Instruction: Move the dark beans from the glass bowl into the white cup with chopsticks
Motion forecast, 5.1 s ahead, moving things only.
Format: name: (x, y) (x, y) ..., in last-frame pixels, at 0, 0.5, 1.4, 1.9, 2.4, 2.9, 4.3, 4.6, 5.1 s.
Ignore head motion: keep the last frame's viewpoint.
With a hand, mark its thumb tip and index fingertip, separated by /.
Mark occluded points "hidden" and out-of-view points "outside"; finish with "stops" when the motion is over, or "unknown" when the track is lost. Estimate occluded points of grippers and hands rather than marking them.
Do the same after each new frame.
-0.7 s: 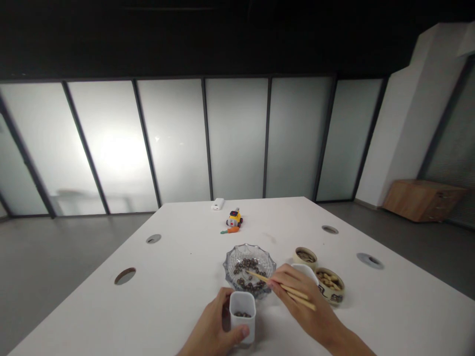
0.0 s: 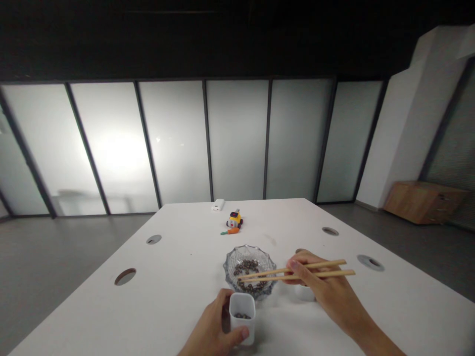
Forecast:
pair of wooden chopsticks: (295, 273) (288, 283) (276, 291) (277, 290) (279, 288) (279, 290) (285, 276) (279, 282) (282, 283)
right hand: (288, 259)/(287, 273) (280, 266)/(281, 283) (267, 290)/(267, 299) (269, 287)/(269, 299) (271, 283)/(270, 298) (270, 285)/(270, 301) (278, 271)/(276, 278) (273, 278)/(270, 286) (278, 278)/(273, 285)

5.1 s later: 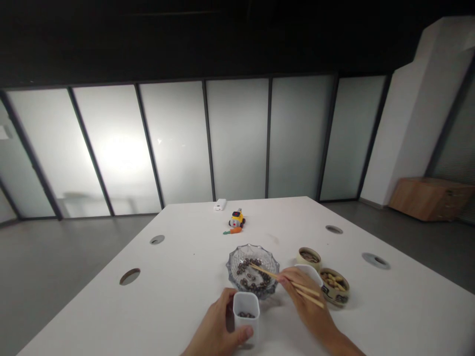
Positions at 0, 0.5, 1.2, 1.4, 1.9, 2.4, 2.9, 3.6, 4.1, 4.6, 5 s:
pair of wooden chopsticks: (286, 282) (293, 293) (306, 313) (313, 306) (295, 295) (262, 250) (265, 254) (265, 260) (272, 255) (277, 263) (268, 260)

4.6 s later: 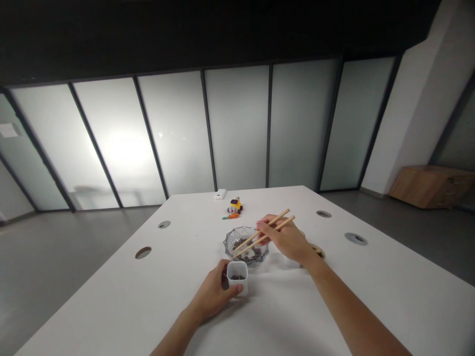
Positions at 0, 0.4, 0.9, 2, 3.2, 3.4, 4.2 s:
right hand: (256, 224)/(258, 235) (254, 231)/(253, 239) (252, 233)/(253, 240) (251, 236)/(250, 242) (248, 238)/(247, 245) (247, 238)/(248, 248) (257, 232)/(258, 238)

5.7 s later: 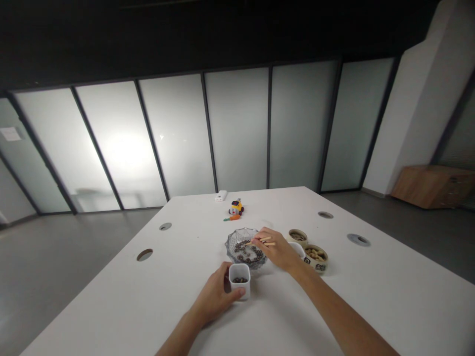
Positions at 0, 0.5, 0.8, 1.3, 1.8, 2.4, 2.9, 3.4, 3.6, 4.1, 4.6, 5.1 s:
pair of wooden chopsticks: (258, 241) (263, 243) (263, 233) (258, 241) (258, 244) (267, 235) (264, 234) (255, 243) (255, 245) stops
right hand: (252, 238)/(252, 247) (254, 233)/(256, 241) (256, 225)/(256, 235) (252, 236)/(253, 246) (251, 238)/(251, 248) (260, 228)/(261, 235) (255, 230)/(257, 241) (247, 239)/(249, 250) (247, 240)/(249, 252) (246, 239)/(249, 251) (244, 243)/(250, 257) (244, 243)/(247, 256)

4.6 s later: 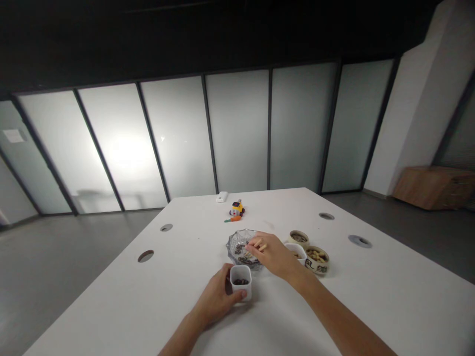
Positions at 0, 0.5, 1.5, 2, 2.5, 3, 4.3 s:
pair of wooden chopsticks: (254, 247) (253, 246) (267, 238) (258, 244) (256, 247) stops
right hand: (246, 245)/(252, 258) (245, 244)/(249, 257) (258, 229)/(259, 241) (248, 238)/(251, 250) (246, 243)/(251, 255) stops

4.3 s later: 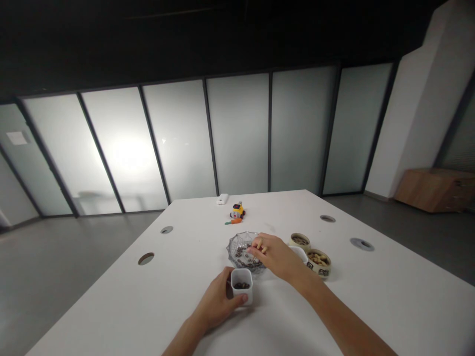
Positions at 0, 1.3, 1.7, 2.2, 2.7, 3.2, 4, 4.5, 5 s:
pair of wooden chopsticks: (255, 249) (256, 247) (256, 248) (256, 247) (257, 245) (268, 240) (258, 246) stops
right hand: (249, 248)/(253, 256) (252, 248)/(254, 256) (252, 247)/(255, 257) (250, 246)/(254, 256) (251, 242)/(253, 252) (259, 232)/(259, 243) (254, 246)/(255, 253) (254, 244)/(257, 254) (254, 240)/(258, 252)

